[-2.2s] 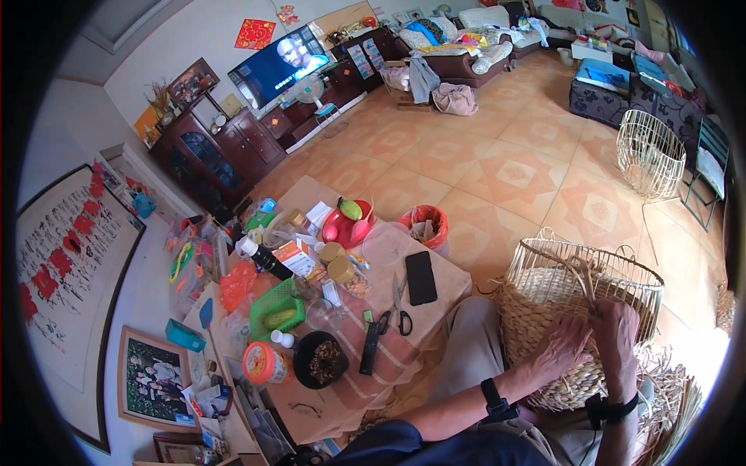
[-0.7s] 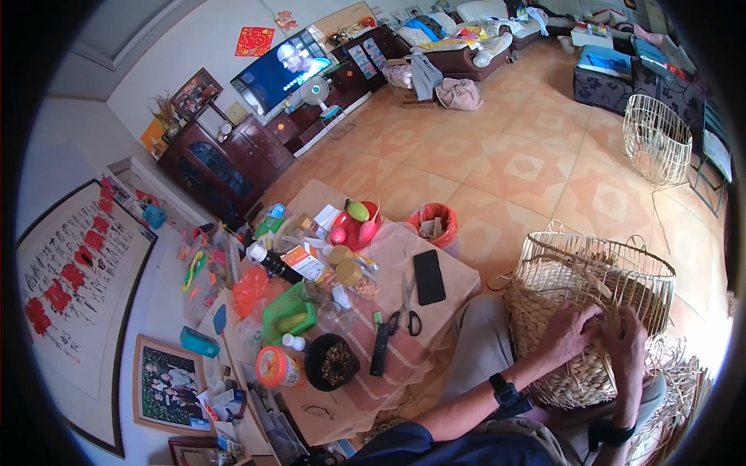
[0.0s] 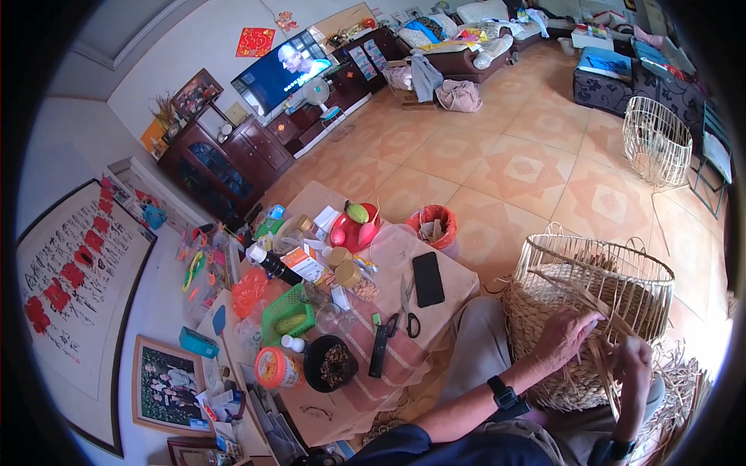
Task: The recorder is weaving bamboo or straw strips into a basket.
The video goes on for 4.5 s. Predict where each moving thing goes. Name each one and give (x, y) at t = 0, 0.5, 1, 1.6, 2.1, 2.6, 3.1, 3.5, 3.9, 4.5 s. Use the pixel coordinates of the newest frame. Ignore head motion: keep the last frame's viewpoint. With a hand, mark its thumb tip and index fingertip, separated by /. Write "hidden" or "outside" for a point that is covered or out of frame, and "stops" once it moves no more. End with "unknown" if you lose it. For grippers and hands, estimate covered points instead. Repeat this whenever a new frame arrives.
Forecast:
bunch of straw weaving strips: (606, 326) (607, 343) (611, 359) (605, 359) (603, 360) (602, 361) (607, 360) (611, 357) (612, 357) (610, 365)
left hand: (592, 323)/(597, 315) (588, 330)/(597, 314) (587, 345)/(593, 311) (580, 349)/(590, 317) (575, 349)/(586, 318) (574, 348)/(586, 318) (578, 347)/(591, 318) (583, 344)/(593, 322) (583, 327)/(590, 315) (589, 325)/(597, 313)
right hand: (627, 340)/(620, 348) (606, 369)/(599, 380) (666, 418)/(678, 403) (644, 422)/(653, 414) (638, 420)/(647, 412) (643, 410)/(650, 402) (665, 390)/(670, 380) (687, 360)/(690, 349) (700, 328)/(702, 317) unknown

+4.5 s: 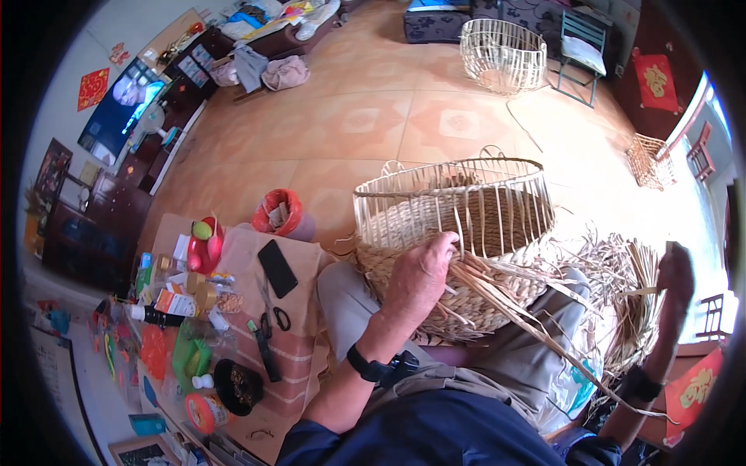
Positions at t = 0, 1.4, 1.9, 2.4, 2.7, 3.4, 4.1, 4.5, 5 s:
bunch of straw weaving strips: (495, 285) (494, 280) (486, 274) (493, 280) (492, 275) (462, 281) (497, 256) (500, 243) (499, 229)
left hand: (448, 254)/(451, 240) (461, 252)/(460, 237) (456, 259)/(452, 255) (467, 258)/(474, 242) (450, 254)/(464, 236) (459, 262)/(463, 251) (470, 267)/(467, 255) (468, 260)/(465, 250) (465, 262)/(465, 234)
right hand: (665, 260)/(663, 245) (516, 287)/(522, 282) (524, 267)/(532, 265) (522, 311)/(528, 303) (481, 321)/(497, 293) (455, 345)/(462, 345) (559, 260)/(546, 252) (575, 280)/(562, 274) (488, 233)/(490, 229)

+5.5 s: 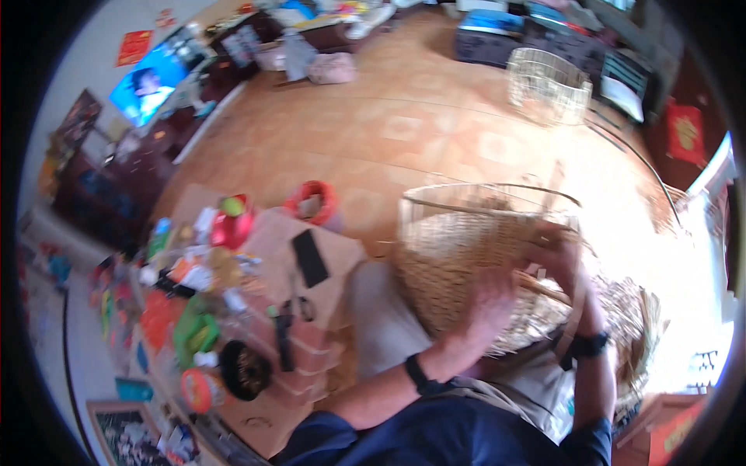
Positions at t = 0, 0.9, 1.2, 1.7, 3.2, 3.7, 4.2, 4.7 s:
partly woven straw basket: (487, 263) (511, 266) (501, 265) (500, 266) (500, 264) stops
bunch of straw weaving strips: (550, 245) (541, 234) (544, 232) (524, 233) (533, 262) (517, 274) (516, 282) (526, 281)
left hand: (505, 295)/(499, 278) (511, 299)/(507, 283) (515, 291)/(513, 268) (523, 309)/(524, 263) (533, 274)/(523, 278) (508, 281)/(500, 279) (510, 282)/(495, 287) (512, 279)/(498, 282)
right hand: (527, 250)/(525, 248) (540, 249)/(539, 243) (540, 245)/(536, 246) (531, 260)/(531, 237) (537, 291)/(543, 289) (529, 275)/(533, 288) (516, 302)/(520, 314) (565, 298)/(556, 305)

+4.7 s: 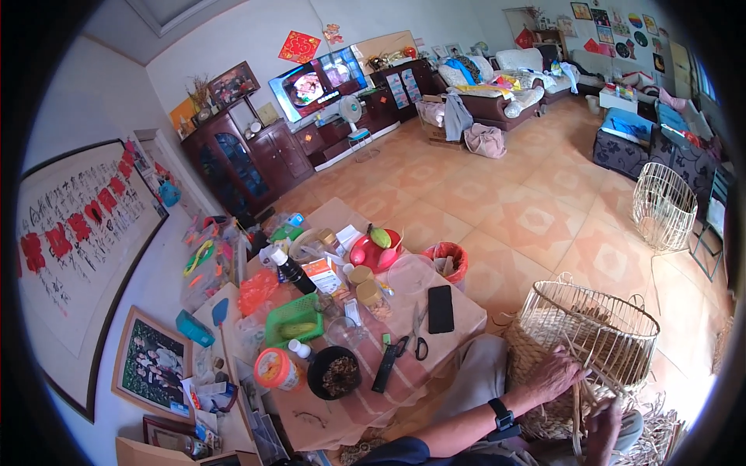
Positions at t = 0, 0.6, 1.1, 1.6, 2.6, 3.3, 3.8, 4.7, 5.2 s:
bunch of straw weaving strips: (592, 379) (597, 396) (591, 403) (587, 399) (614, 405) (589, 413) (588, 416) (585, 406) (613, 374)
left hand: (583, 374)/(571, 374) (584, 371)/(569, 375) (582, 378)/(573, 379) (562, 378)/(583, 363) (578, 383)/(597, 351) (576, 378)/(586, 364) (575, 384)/(586, 377) (576, 382)/(586, 378) (574, 386)/(582, 364)
right hand: (615, 400)/(607, 405) (655, 422)/(650, 417) (579, 433)/(600, 415) (571, 436)/(578, 437) (653, 404)/(645, 410) (583, 386)/(582, 376) (587, 397)/(598, 388) (578, 389)/(584, 378) (626, 363)/(622, 368)

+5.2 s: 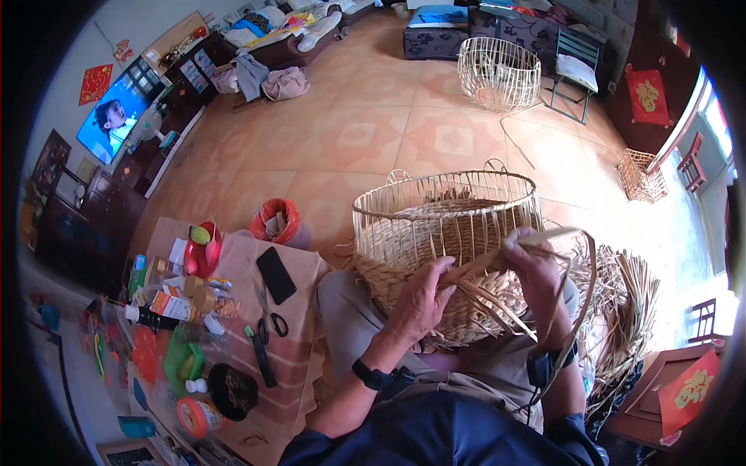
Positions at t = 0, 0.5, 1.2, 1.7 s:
bunch of straw weaving strips: (495, 259) (475, 225) (445, 258) (455, 255)
right hand: (505, 243)/(503, 249) (464, 233)/(463, 231) (464, 252)/(460, 235) (472, 268)/(481, 254)

